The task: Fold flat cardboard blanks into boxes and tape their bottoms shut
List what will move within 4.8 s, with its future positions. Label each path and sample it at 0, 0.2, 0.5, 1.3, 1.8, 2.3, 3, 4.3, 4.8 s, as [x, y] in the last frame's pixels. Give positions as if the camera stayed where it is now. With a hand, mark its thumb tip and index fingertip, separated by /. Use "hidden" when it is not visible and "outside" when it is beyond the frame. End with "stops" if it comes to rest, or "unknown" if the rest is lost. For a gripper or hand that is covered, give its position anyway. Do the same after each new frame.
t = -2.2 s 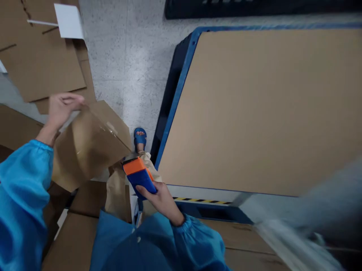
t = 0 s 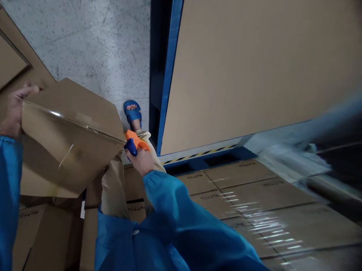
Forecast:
brown cardboard box: [71, 137] [71, 139] [72, 142] [75, 144] [79, 141] [77, 141] [76, 139] [64, 161] [82, 155]
orange and blue tape dispenser: [135, 143] [139, 143] [148, 143] [70, 172] [70, 172] [70, 172] [70, 172] [69, 174] [62, 183]

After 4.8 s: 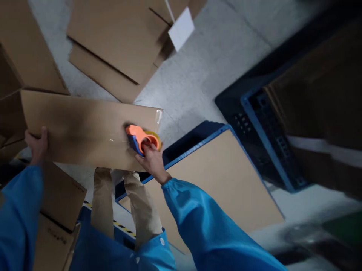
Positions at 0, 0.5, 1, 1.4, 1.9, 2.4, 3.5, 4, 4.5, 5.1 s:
brown cardboard box: [90, 132] [121, 131] [137, 135] [141, 136] [142, 134] [142, 134] [142, 134] [142, 134] [136, 136] [135, 136]
orange and blue tape dispenser: [143, 140] [80, 157] [64, 156] [76, 146] [75, 173] [77, 149] [90, 54] [89, 76] [103, 82] [114, 147]
right hand: [134, 152]/[137, 149] [92, 167]/[110, 166] [67, 165]/[82, 159] [83, 154]/[102, 144] [73, 180]/[92, 168] [83, 155]/[95, 142] [94, 55]/[94, 36] [94, 88]/[98, 79] [107, 99]/[116, 95] [85, 104]/[91, 89]

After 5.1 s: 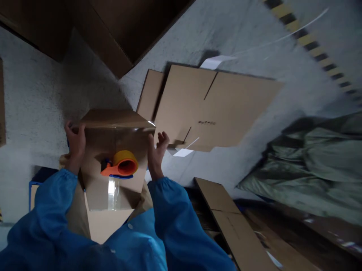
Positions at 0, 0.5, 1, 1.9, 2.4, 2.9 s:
brown cardboard box: [116, 157] [117, 157] [119, 163] [125, 162] stops
left hand: [83, 126]/[72, 121] [78, 126]/[75, 123] [87, 132]/[84, 130] [93, 141]/[90, 132] [96, 158]/[87, 146] [96, 164]/[86, 152]
right hand: [151, 139]/[162, 133] [150, 125]/[152, 122] [148, 135]/[139, 134] [129, 130]/[134, 133] [98, 140]/[101, 133] [91, 151]/[95, 146]

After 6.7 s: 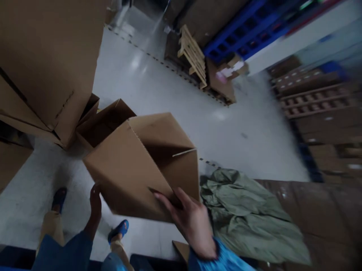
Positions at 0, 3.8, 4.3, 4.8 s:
brown cardboard box: [146, 167] [115, 141] stops
brown cardboard box blank: hidden [113, 233] [80, 253] [61, 255]
right hand: [159, 194]/[166, 201] [82, 247]/[86, 239] [106, 235]/[112, 229] [81, 225]/[82, 217]

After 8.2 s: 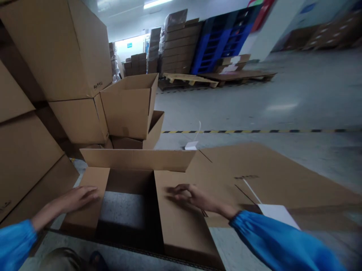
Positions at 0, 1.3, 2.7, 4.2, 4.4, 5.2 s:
brown cardboard box blank: [139, 205] [128, 209] [124, 201] [135, 198] [130, 201] [119, 213]
left hand: [95, 198]/[99, 191] [129, 207]/[131, 200] [100, 173]/[89, 167] [150, 190]/[147, 178] [148, 191]/[146, 179] [136, 207]/[141, 196]
right hand: [175, 195]/[173, 196] [140, 208]/[141, 200] [160, 198]/[162, 186] unknown

